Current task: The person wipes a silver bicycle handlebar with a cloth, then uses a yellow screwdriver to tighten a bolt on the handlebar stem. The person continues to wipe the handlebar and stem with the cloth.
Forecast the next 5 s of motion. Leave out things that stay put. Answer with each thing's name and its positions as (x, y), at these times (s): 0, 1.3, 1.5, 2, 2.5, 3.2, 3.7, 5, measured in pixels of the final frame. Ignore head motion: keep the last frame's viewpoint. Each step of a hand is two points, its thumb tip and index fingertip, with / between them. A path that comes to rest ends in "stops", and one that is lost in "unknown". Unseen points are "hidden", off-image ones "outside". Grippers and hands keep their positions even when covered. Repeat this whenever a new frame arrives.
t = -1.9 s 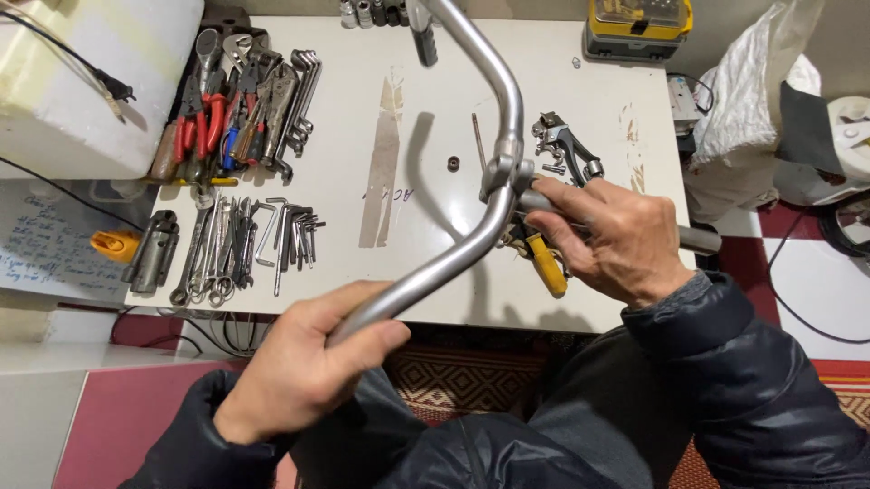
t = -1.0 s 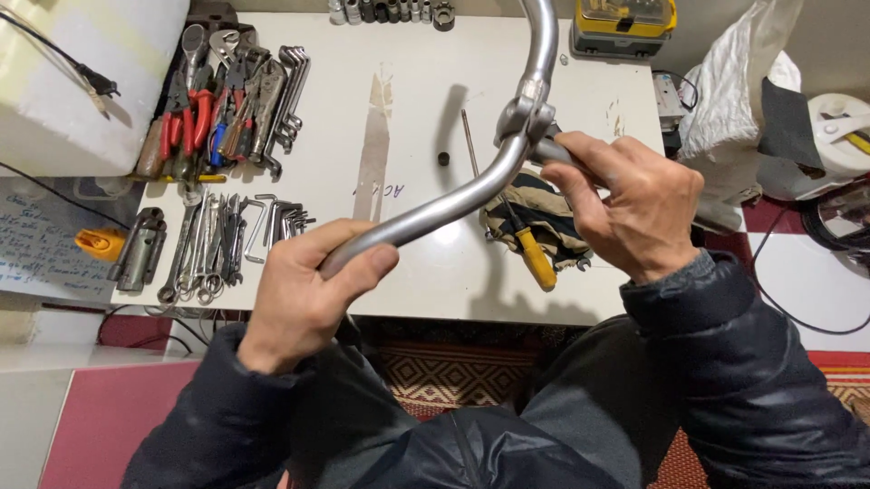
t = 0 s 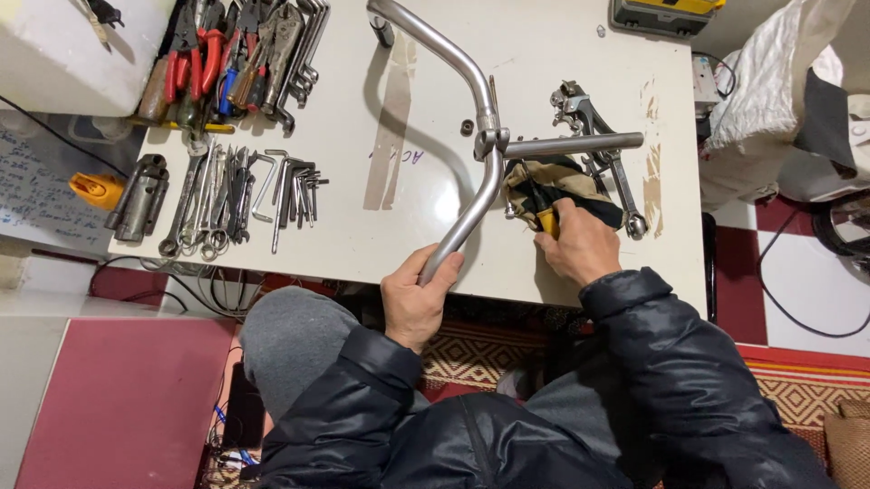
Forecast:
silver bicycle handlebar with stem: (489, 141) (490, 157) (490, 158) (493, 158) (490, 161) (493, 159) (491, 161) (468, 167)
yellow-handled screwdriver: (546, 220) (522, 226) (515, 236) (515, 245) (509, 245) (503, 248) (506, 247) (473, 252)
left hand: (462, 257)/(453, 252) (471, 264)/(464, 270) (473, 265)/(468, 276) (466, 262)/(469, 283) (464, 261)/(463, 293) (465, 263)/(461, 296) (463, 263)/(458, 296) (483, 313)/(434, 243)
right hand: (541, 236)/(557, 208) (508, 223)/(517, 202) (508, 214)/(506, 199) (506, 229)/(498, 212) (497, 237)/(482, 206) (484, 243)/(475, 206) (488, 245)/(475, 207) (452, 244)/(449, 219)

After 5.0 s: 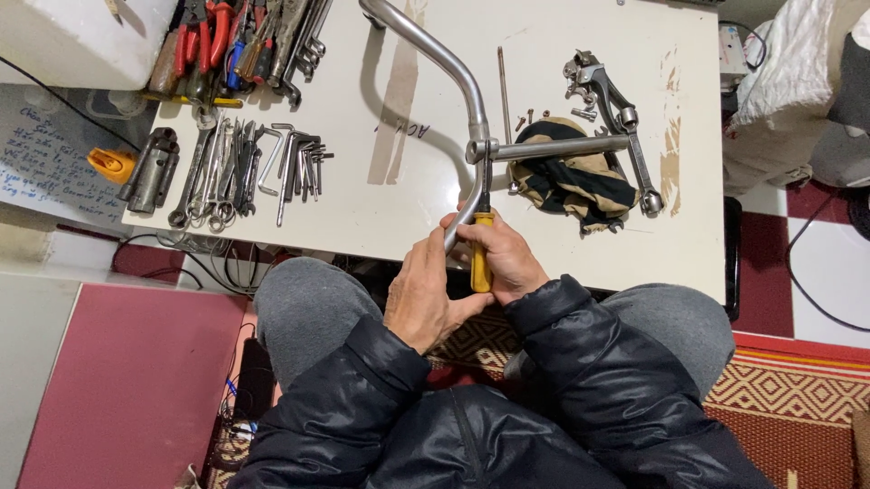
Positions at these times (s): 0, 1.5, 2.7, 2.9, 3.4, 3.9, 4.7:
silver bicycle handlebar with stem: (480, 149) (482, 145) (513, 35) (512, 33) (506, 20) (503, 18) (494, 7)
yellow-handled screwdriver: (483, 236) (482, 234) (505, 103) (505, 101) (489, 93) (478, 91) (461, 84)
left hand: (492, 299)/(444, 227) (490, 278)/(439, 217) (502, 139)/(478, 73) (510, 134)/(500, 76) (489, 131)/(479, 71) (476, 125)/(469, 69) (462, 121)/(446, 72)
right hand: (462, 228)/(460, 204) (459, 226)/(462, 211) (544, 96)/(549, 60) (541, 89)/(536, 56) (547, 78)/(535, 49) (550, 76)/(535, 47) (532, 56)/(536, 28)

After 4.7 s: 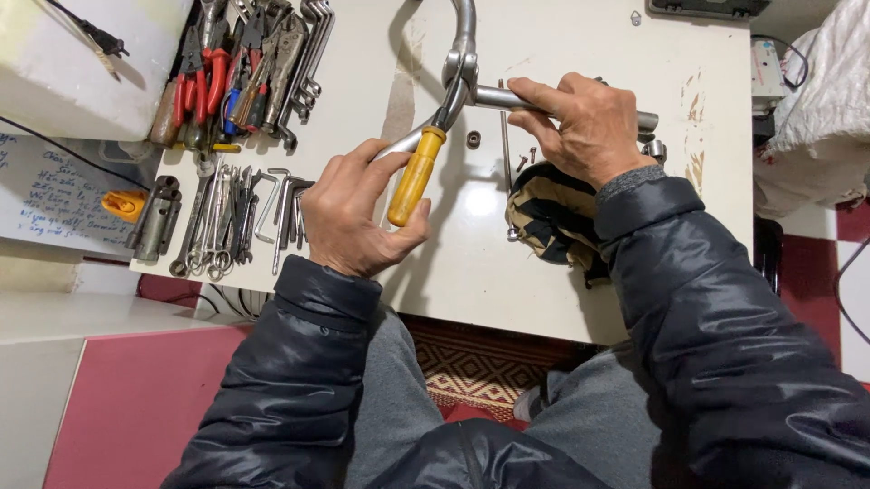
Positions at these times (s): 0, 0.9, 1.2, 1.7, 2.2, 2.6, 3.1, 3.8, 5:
silver bicycle handlebar with stem: (461, 69) (474, 83) (486, 98) (497, 108) (495, 112) (497, 119) (495, 121) (471, 144) (473, 154)
yellow-handled screwdriver: (421, 160) (432, 172) (445, 176) (455, 181) (451, 177) (447, 165) (445, 163) (418, 186) (424, 194)
left hand: (425, 198)/(404, 149) (439, 209)/(406, 159) (450, 203)/(427, 166) (457, 201)/(422, 191) (456, 196)/(426, 187) (443, 181)/(427, 189) (448, 178)/(424, 175) (425, 204)/(385, 188) (428, 210)/(396, 209)
right hand: (513, 109)/(515, 80) (521, 122)/(521, 107) (536, 134)/(538, 116) (542, 144)/(545, 127) (552, 139)/(560, 128) (556, 140)/(586, 130) (553, 148)/(579, 140) (524, 169)/(540, 160) (521, 183)/(533, 173)

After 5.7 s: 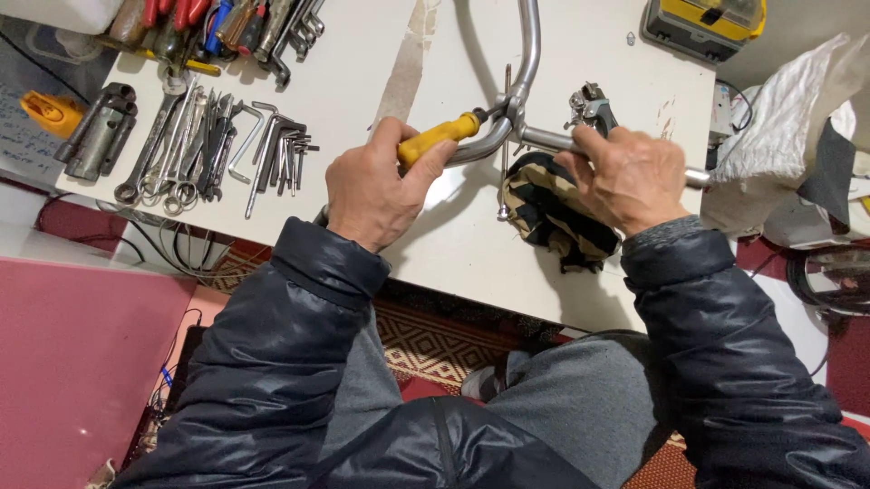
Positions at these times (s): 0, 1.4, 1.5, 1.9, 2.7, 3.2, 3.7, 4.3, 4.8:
silver bicycle handlebar with stem: (510, 109) (488, 58) (490, 59) (499, 75) (522, 100) (551, 125) (556, 141) (552, 149) (554, 155)
yellow-handled screwdriver: (450, 133) (391, 58) (395, 61) (415, 74) (449, 116) (497, 131) (508, 158) (520, 177) (514, 193)
left hand: (450, 146)/(413, 149) (356, 54)/(366, 82) (355, 55)/(367, 87) (387, 70)/(380, 103) (434, 116)/(403, 128) (503, 144)/(455, 133) (508, 168)/(469, 156) (533, 182)/(500, 176) (520, 203)/(487, 205)
right hand: (574, 162)/(587, 159) (535, 87)/(613, 92) (535, 85)/(613, 95) (545, 103)/(614, 134) (559, 143)/(606, 165) (569, 169)/(602, 186) (569, 179)/(582, 209) (564, 193)/(584, 217) (510, 181)/(510, 193)

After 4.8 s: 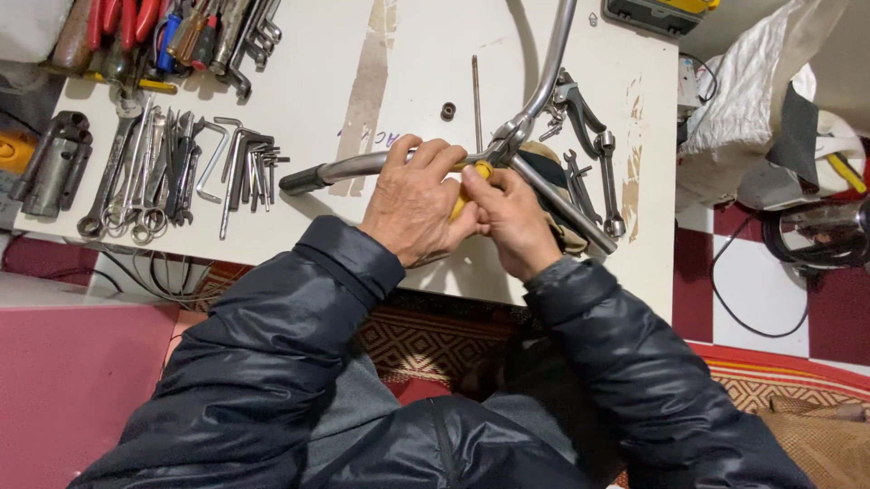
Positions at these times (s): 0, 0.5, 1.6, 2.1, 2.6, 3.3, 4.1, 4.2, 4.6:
silver bicycle handlebar with stem: (508, 137) (523, 133) (519, 133) (521, 132) (520, 132) (525, 123) stops
yellow-handled screwdriver: (474, 179) (473, 186) (489, 197) (489, 197) (496, 197) (553, 203) (548, 221) stops
left hand: (479, 189)/(448, 194) (446, 158)/(421, 149) (453, 179)/(424, 171) (453, 178)/(429, 170) (457, 177)/(432, 170) (460, 167)/(437, 163) (450, 162)/(421, 161) (451, 165)/(427, 163) (450, 165)/(429, 159)
right hand: (469, 167)/(473, 179) (467, 171)/(493, 167) (468, 208)/(514, 158) (470, 197)/(520, 160) (476, 194)/(528, 156) (547, 222)/(550, 186) (575, 176)/(573, 156) (577, 175)/(576, 154) (573, 178)/(575, 161)

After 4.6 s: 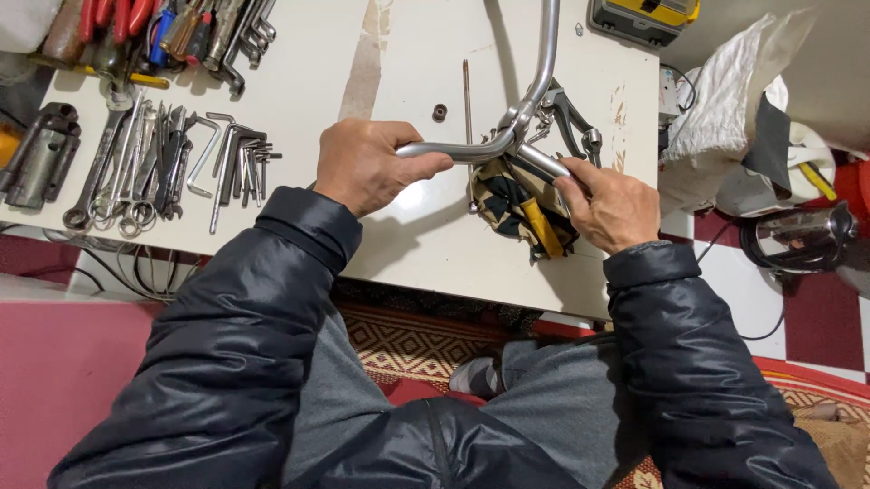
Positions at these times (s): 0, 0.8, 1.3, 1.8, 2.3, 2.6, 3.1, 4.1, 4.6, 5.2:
silver bicycle handlebar with stem: (517, 124) (511, 122) (517, 121) (530, 113) (518, 133) (520, 135) (527, 130) (541, 125) stops
left hand: (443, 164)/(422, 158) (413, 158)/(375, 182) (380, 186)/(350, 187) (399, 175)/(375, 176) (375, 173)/(354, 181) (378, 176)/(352, 181) (391, 176)/(359, 183) (408, 182)/(387, 185) stops
right hand: (563, 178)/(565, 162) (563, 177)/(564, 160) (564, 180)/(561, 162) (570, 172)/(581, 158) (543, 189)/(569, 203) (535, 205)/(570, 208) (556, 203)/(568, 204) (560, 177)/(571, 179) (565, 168)/(576, 174) (564, 169)/(575, 175)

